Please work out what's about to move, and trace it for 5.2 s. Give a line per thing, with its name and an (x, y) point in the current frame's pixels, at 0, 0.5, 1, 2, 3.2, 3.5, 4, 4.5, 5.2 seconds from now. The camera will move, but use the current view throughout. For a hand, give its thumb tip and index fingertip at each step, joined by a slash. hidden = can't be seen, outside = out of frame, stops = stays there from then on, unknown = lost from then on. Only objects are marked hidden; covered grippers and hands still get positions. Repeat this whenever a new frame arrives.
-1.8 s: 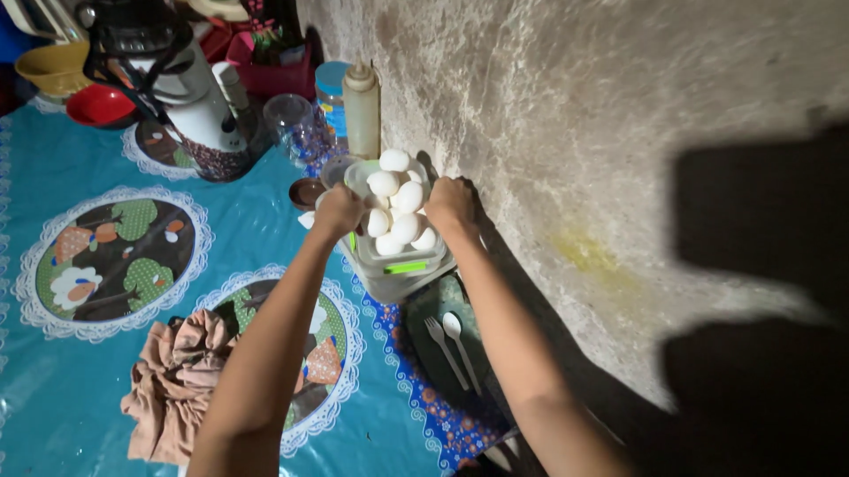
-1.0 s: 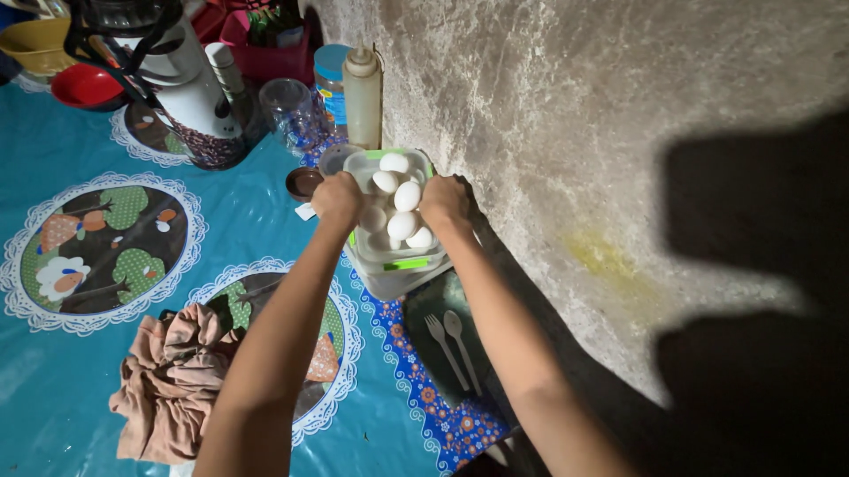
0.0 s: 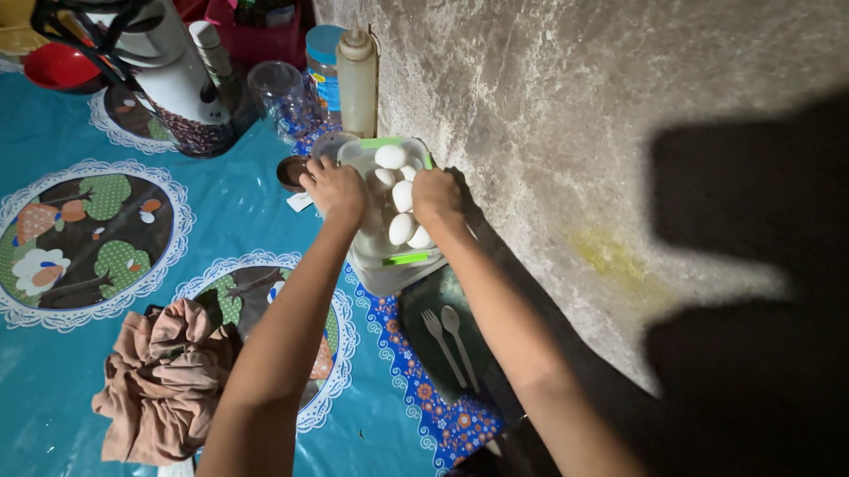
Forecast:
crumpled pink cloth: (165, 382) (165, 382) (165, 382) (129, 392) (203, 288) (240, 229) (160, 274) (289, 279) (229, 329)
left hand: (350, 180)/(345, 178) (353, 181)/(348, 179) (357, 229)/(356, 224) outside/(136, 471) (160, 357)/(150, 336) (119, 344)/(111, 324) (90, 376)/(86, 359) outside/(12, 471) outside
right hand: (428, 180)/(428, 186) (431, 190)/(431, 193) (429, 211)/(431, 205) (118, 465)/(91, 371) (178, 300)/(179, 269) (203, 259)/(219, 227) (119, 294)/(134, 266) (216, 314)/(225, 276) (193, 355)/(201, 324)

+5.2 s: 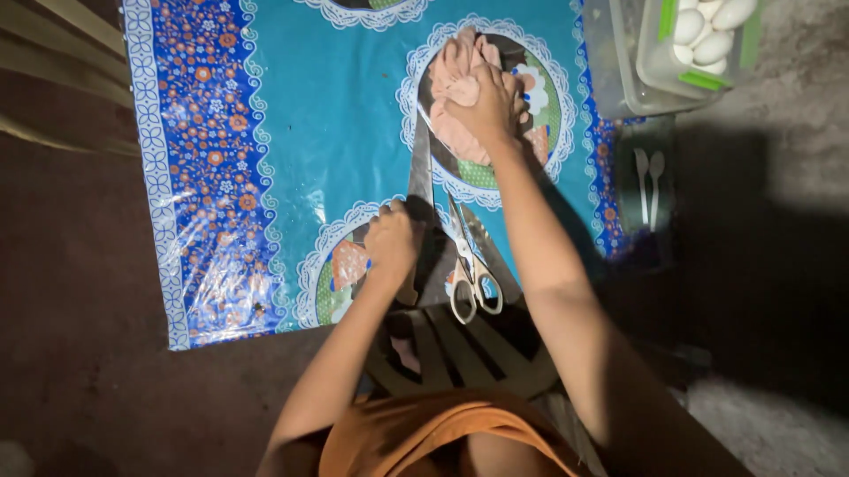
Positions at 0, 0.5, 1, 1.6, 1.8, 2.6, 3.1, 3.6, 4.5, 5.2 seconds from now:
crumpled pink cloth: (471, 95) (471, 94) (464, 104) (473, 120) stops
large knife with cream handle: (418, 212) (418, 205) (416, 214) (419, 225) (423, 251) (640, 216) (635, 203) (650, 200) (666, 226) (666, 226)
kitchen scissors with cream handles: (467, 262) (467, 262) (467, 262) (467, 262) (467, 262) (467, 262) (467, 262) (467, 262) (474, 261) (535, 244)
left hand: (423, 224)/(398, 209) (427, 215)/(401, 200) (430, 235)/(397, 209) (429, 246)/(416, 237) (428, 262)/(423, 258) (607, 291)/(589, 250) (613, 291)/(597, 261) (616, 293)/(600, 264) (469, 302)/(449, 292) (533, 294)/(519, 280)
right hand: (450, 105)/(470, 77) (436, 129)/(460, 86) (430, 143)/(448, 97) (461, 225)/(460, 219) (436, 275)/(418, 285) (630, 274)/(657, 256) (625, 258)/(649, 241) (633, 249)/(665, 233) (501, 308)/(513, 303) (554, 294)/(552, 285)

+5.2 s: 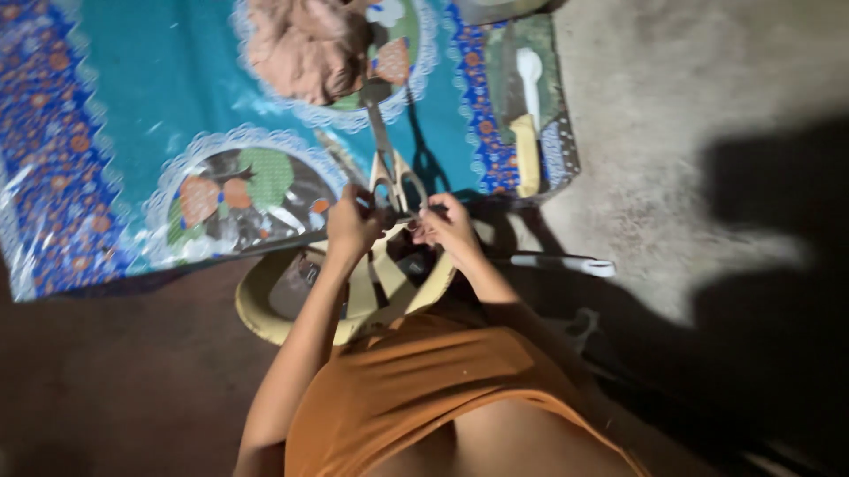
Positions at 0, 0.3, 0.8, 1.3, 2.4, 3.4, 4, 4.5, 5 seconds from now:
crumpled pink cloth: (306, 46) (306, 46) (306, 46) (306, 46) (306, 46) (306, 46) (306, 46) (306, 46) (301, 25)
kitchen scissors with cream handles: (389, 162) (497, 122) (516, 100) stops
slim knife with dark handle: (345, 162) (345, 162) (345, 162) (345, 162) (374, 185) (560, 101) (551, 112) stops
left hand: (382, 212)/(368, 199) (477, 166)/(466, 152) (502, 129)/(486, 117) (497, 131)/(484, 122) (372, 229)/(369, 227) (509, 145)/(507, 136) (496, 155)/(492, 149) (382, 124)/(373, 113) (277, 91)/(269, 80)
right hand: (421, 215)/(422, 207) (517, 175)/(520, 172) (537, 136)/(540, 135) (538, 140)/(552, 139) (398, 221)/(399, 223) (559, 139)/(558, 141) (531, 151)/(534, 163) (402, 124)/(405, 119) (272, 54)/outside

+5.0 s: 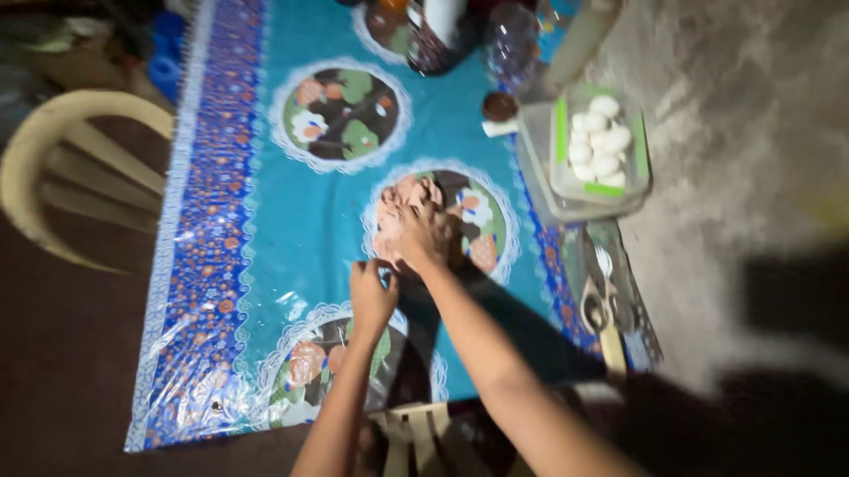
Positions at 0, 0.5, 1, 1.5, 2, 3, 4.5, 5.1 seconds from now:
crumpled pink cloth: (411, 221) (507, 237) (448, 230) (509, 294) (372, 319) (424, 231) (395, 211) (282, 282)
left hand: (390, 274)/(385, 265) (433, 274)/(430, 263) (411, 292)/(410, 282) (344, 343)/(342, 333) (310, 374)/(309, 366) (266, 284)/(266, 276) (185, 330)/(185, 323) (176, 344)/(179, 335)
right hand: (388, 243)/(401, 202) (490, 238)/(518, 205) (425, 225)/(438, 200) (491, 300)/(505, 275) (351, 329)/(363, 307) (422, 228)/(435, 208) (374, 206)/(377, 185) (270, 303)/(262, 285)

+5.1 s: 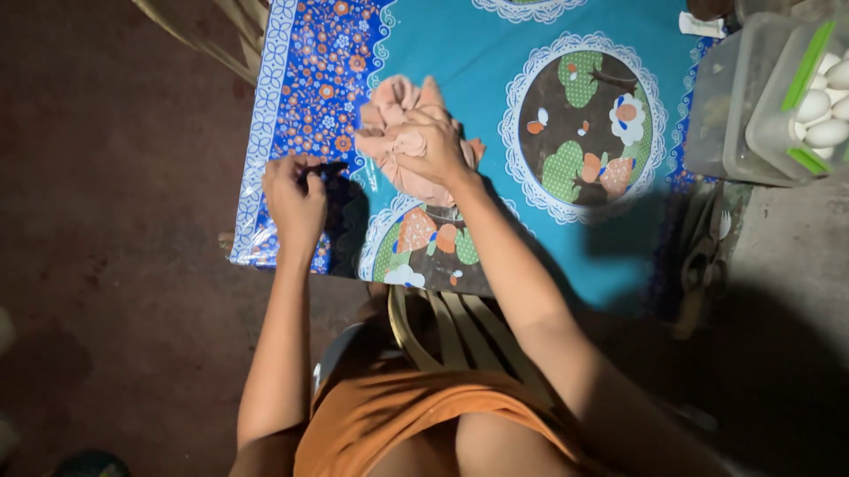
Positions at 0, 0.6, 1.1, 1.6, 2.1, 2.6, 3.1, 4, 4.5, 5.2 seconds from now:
crumpled pink cloth: (414, 138) (553, 165) (432, 182) (535, 231) (468, 226) (439, 186) (468, 16) (377, 126) (455, 70) (434, 135)
left hand: (310, 175)/(314, 166) (334, 183)/(339, 173) (319, 187)/(324, 177) (299, 252)/(299, 241) (292, 300)/(290, 288) (256, 200)/(259, 185) (267, 129)/(270, 113) (254, 151)/(258, 138) (256, 185)/(259, 171) (249, 175)/(255, 159)
right hand: (397, 158)/(392, 133) (534, 165)/(548, 143) (414, 197)/(421, 171) (501, 247)/(532, 207) (437, 231)/(455, 202) (436, 176)/(451, 149) outside (406, 129)/(396, 107) (427, 80)/(431, 63) (448, 120)/(447, 99)

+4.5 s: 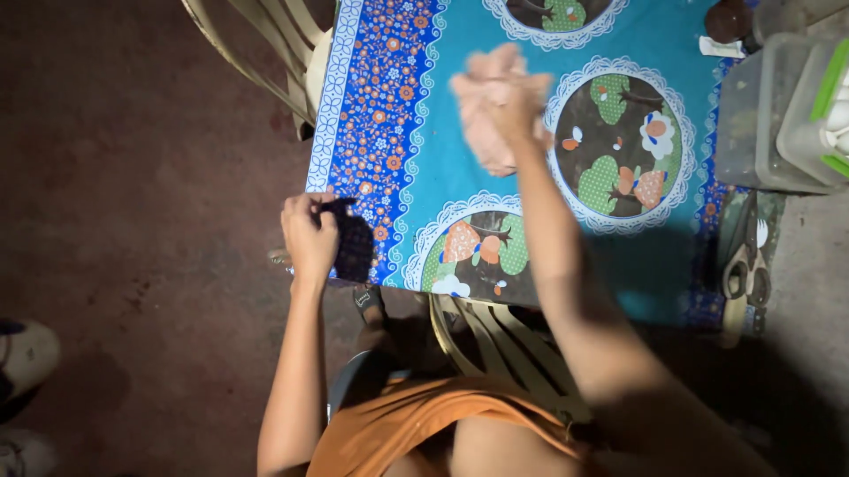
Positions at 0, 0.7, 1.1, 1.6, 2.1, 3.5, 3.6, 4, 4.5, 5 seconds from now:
crumpled pink cloth: (500, 109) (480, 166) (433, 177) (415, 147) (351, 219) (355, 266) (408, 231) (480, 218) (369, 276) (442, 240)
left hand: (324, 214)/(327, 202) (322, 205)/(327, 191) (287, 233)/(292, 220) (256, 246)/(259, 228) (262, 254)/(263, 236) (234, 264)/(238, 244) (215, 261)/(219, 240) (241, 278)/(245, 259) (266, 272)/(273, 251) (339, 256)/(342, 243)
right hand: (475, 118)/(478, 103) (494, 152)/(493, 134) (404, 186)/(397, 174) (412, 129)/(425, 106) (335, 242)/(326, 227) (338, 271)/(342, 242) (392, 236)/(399, 210) (441, 232)/(452, 201) (365, 315)/(361, 277) (429, 283)/(417, 196)

